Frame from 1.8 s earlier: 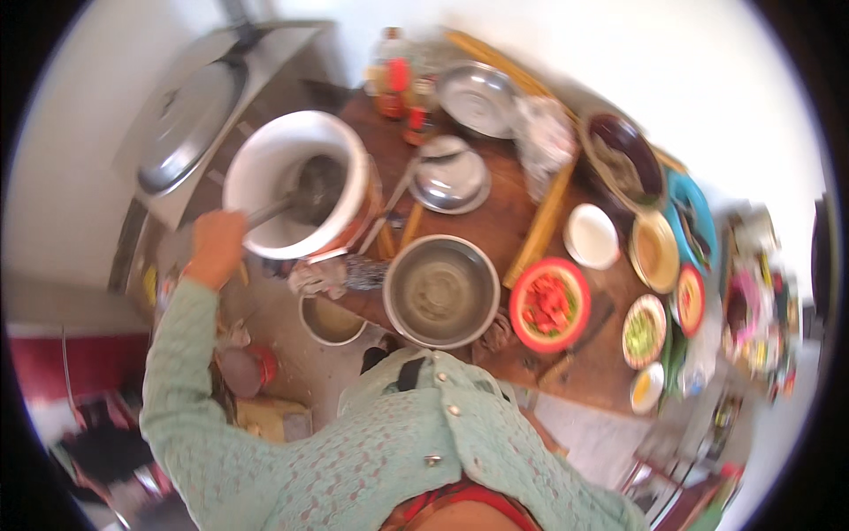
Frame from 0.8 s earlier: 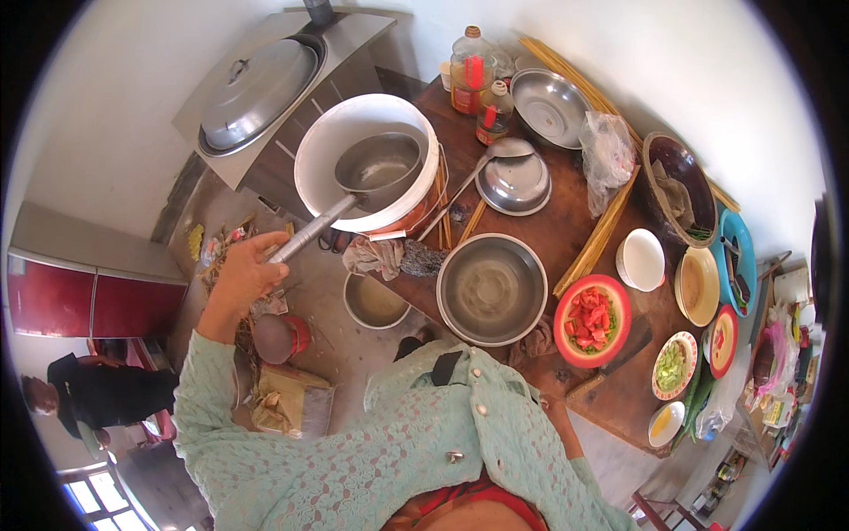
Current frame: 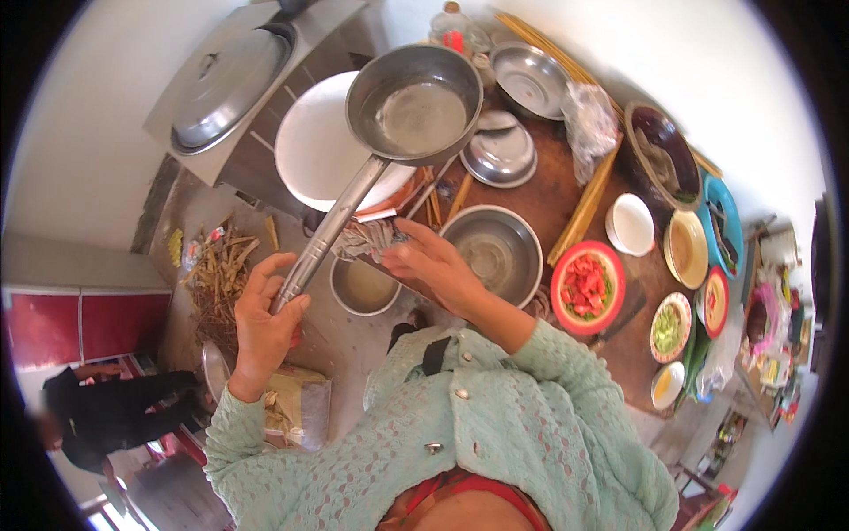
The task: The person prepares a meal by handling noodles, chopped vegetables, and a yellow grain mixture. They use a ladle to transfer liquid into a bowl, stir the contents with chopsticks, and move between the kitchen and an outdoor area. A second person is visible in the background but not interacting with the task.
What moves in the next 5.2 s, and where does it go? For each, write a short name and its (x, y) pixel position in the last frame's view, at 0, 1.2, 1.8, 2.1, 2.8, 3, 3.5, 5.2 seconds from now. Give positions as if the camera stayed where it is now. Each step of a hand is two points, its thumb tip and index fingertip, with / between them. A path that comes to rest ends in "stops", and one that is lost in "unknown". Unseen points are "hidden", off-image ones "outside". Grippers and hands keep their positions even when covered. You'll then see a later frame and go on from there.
long-handled metal ladle: (405, 119) (681, 355) (673, 431) (669, 431) (668, 425) (667, 425) (671, 423) (675, 421)
left hand: (308, 302)/(292, 258) (566, 381)/(578, 349) (521, 349)/(530, 336) stops
right hand: (406, 247)/(397, 228) (636, 347)/(635, 352) (643, 422)/(642, 427) (641, 424)/(640, 429) (641, 420)/(640, 423) (640, 420)/(639, 424) (643, 419)/(642, 424) (646, 418)/(646, 422)

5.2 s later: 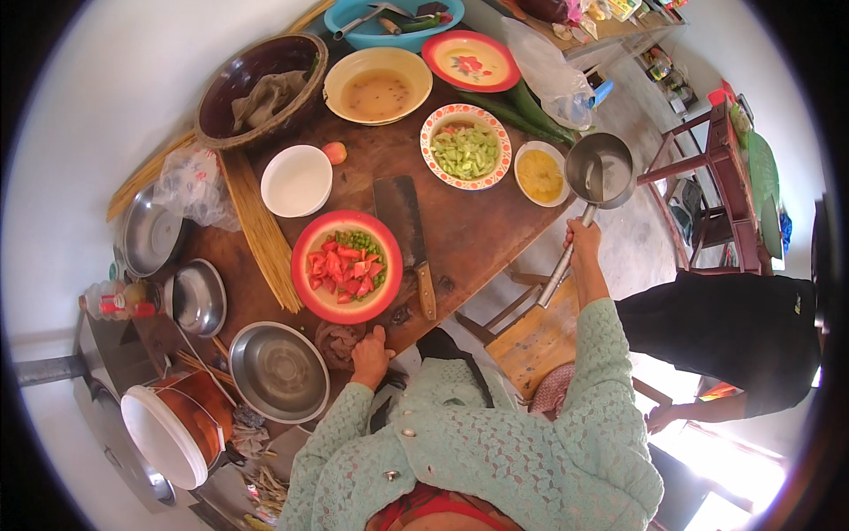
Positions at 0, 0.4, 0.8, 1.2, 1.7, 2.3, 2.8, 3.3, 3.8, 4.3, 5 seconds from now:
long-handled metal ladle: (598, 179) (599, 179) (601, 179) (553, 188) (326, 267) (171, 379) (144, 462) (175, 444) (180, 445) (170, 446) (170, 446)
left hand: (393, 353)/(379, 340) (392, 353)/(379, 339) (395, 351)/(381, 338) (397, 346)/(386, 333) (388, 372)/(379, 365) (324, 408)/(337, 406) (326, 408)/(334, 404) (317, 409)/(322, 399) (325, 410)/(321, 399) (314, 421)/(317, 419) (295, 268)/(283, 269)
right hand: (570, 220)/(575, 220) (571, 220)/(575, 221) (573, 219)/(577, 220) (548, 247)/(550, 242) (391, 335)/(389, 320) (241, 427)/(238, 413) (184, 480)/(192, 479) (186, 472)/(192, 471) (176, 466)/(187, 474) (394, 303)/(397, 278) (426, 296)/(440, 266)

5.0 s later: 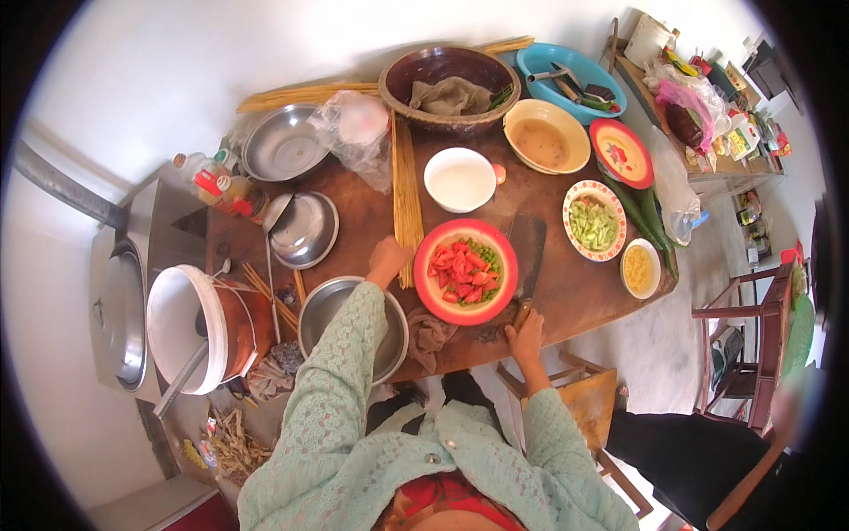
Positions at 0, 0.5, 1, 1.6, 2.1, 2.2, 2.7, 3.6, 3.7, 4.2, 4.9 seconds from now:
red plate of chopped tomatoes: (466, 271) (466, 271) (466, 271) (468, 273) (510, 277) (512, 274) (484, 280) (382, 238) (381, 233) (381, 220) (394, 210)
bundle of long yellow noodle sticks: (405, 199) (405, 199) (398, 203) (398, 205) (404, 199) (404, 201) (349, 211) (286, 195) (287, 191) (312, 166) (403, 82)
left hand: (411, 250)/(396, 246) (394, 240)/(388, 238) (396, 243)/(393, 240) (403, 250)/(401, 250) (403, 253)/(405, 248) (401, 260)/(403, 255) (358, 315)/(349, 296) (321, 311)/(308, 295) (323, 312)/(309, 296) (327, 299)/(313, 279) (348, 163)/(340, 149)
right hand: (508, 329)/(531, 308) (508, 328)/(532, 308) (500, 314)/(502, 313) (502, 304)/(499, 298) (540, 315)/(535, 310) (541, 313)/(537, 308) (524, 315)/(520, 309) (428, 266)/(423, 262) (426, 260)/(421, 256) (415, 243)/(411, 242) (530, 263)/(534, 249)

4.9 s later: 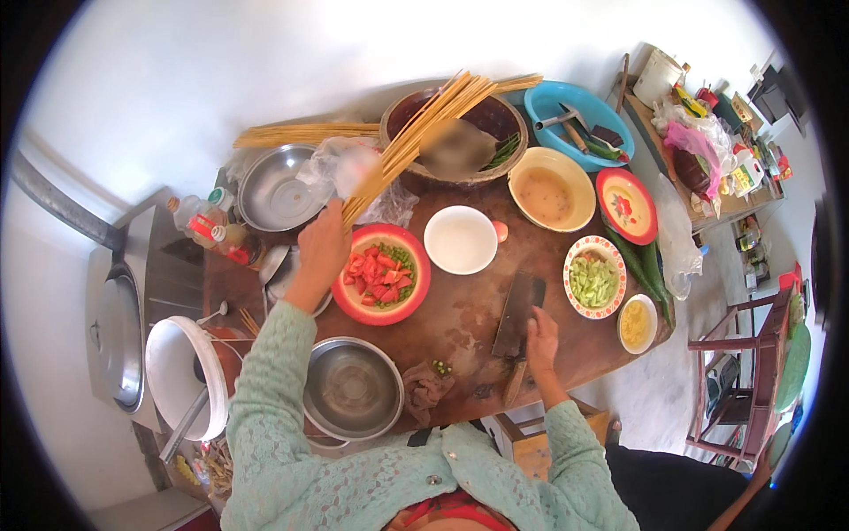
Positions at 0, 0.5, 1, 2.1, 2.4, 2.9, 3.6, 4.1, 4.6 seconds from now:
bundle of long yellow noodle sticks: (409, 143) (442, 120) stops
cleaver with wooden handle: (519, 320) (519, 320) (519, 320) (519, 320) (519, 320) (519, 320) (520, 317) (496, 291) (491, 287)
left hand: (349, 225)/(340, 209) (407, 157)/(391, 131) (466, 183)/(467, 179) (484, 164)/(493, 144) (489, 169)/(495, 161) (478, 177)/(486, 163) (418, 358)/(422, 345) (388, 372)/(391, 363) (360, 396)/(363, 389)
right hand: (529, 323)/(534, 309) (547, 333)/(556, 319) (549, 338)/(558, 323) (546, 340)/(556, 325) (545, 339)/(556, 324) (545, 332)/(555, 317) (507, 380)/(532, 352) (478, 346)/(512, 320) (459, 366)/(464, 347)

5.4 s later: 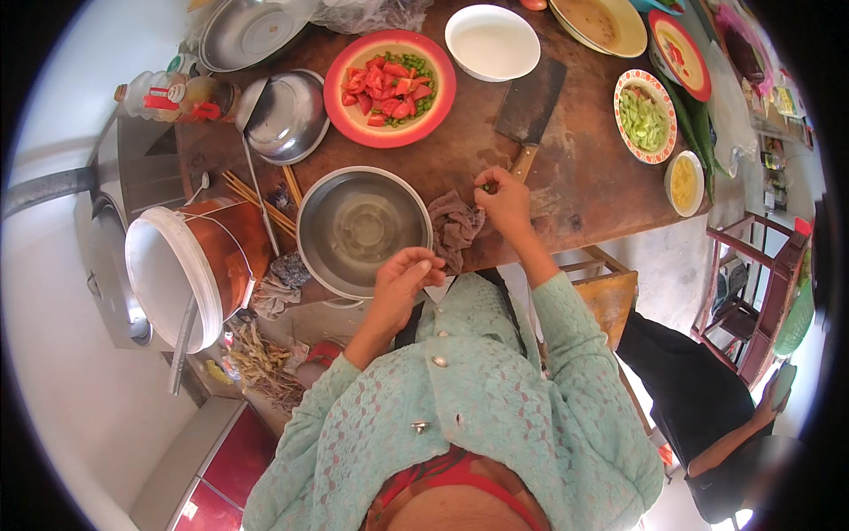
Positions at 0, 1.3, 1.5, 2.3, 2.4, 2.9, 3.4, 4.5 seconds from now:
handful of chopped green pepper bits: (490, 187) (423, 258) (425, 264) (428, 279) (429, 279) (438, 280) (439, 286) (430, 288)
left hand: (425, 262)/(435, 256) (414, 246)/(432, 246) (418, 242)/(433, 249) (428, 258)/(435, 270) (429, 258)/(436, 270) (436, 260)/(444, 272) (438, 265)/(446, 277) (431, 266)/(437, 281)
right hand: (479, 194)/(480, 188) (442, 213)/(444, 204) (474, 223)/(478, 210) (498, 154)/(516, 133) (539, 153)/(547, 141) (631, 155)/(630, 154) (633, 140)/(632, 136) (496, 171)/(504, 166)

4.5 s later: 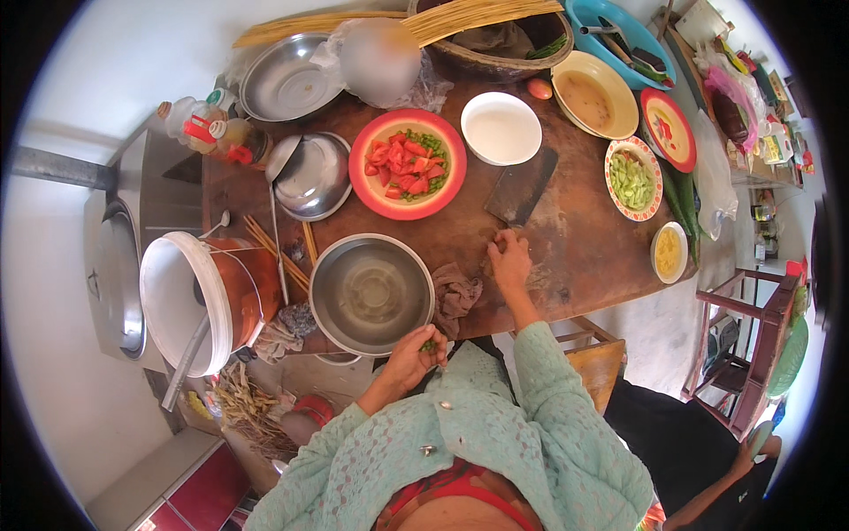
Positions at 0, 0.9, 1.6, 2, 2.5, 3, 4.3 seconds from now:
cleaver with wooden handle: (521, 189) (494, 248) (493, 250) (493, 250) (484, 235) (475, 245) (467, 246)
brown wiping rag: (455, 295) (455, 295) (447, 285) (489, 232) (511, 262) (518, 274) (530, 252)
left hand: (430, 327)/(435, 341) (444, 332)/(447, 345) (443, 332)/(442, 355) (480, 338)/(484, 346) (514, 315)/(511, 324) (493, 323)/(482, 320) (469, 335)/(473, 316)
right hand: (494, 246)/(501, 241) (517, 311)/(512, 298) (447, 316)/(445, 300) (496, 253)/(498, 233) (525, 274)/(528, 252) (503, 301)/(508, 282) (507, 282)/(508, 264)

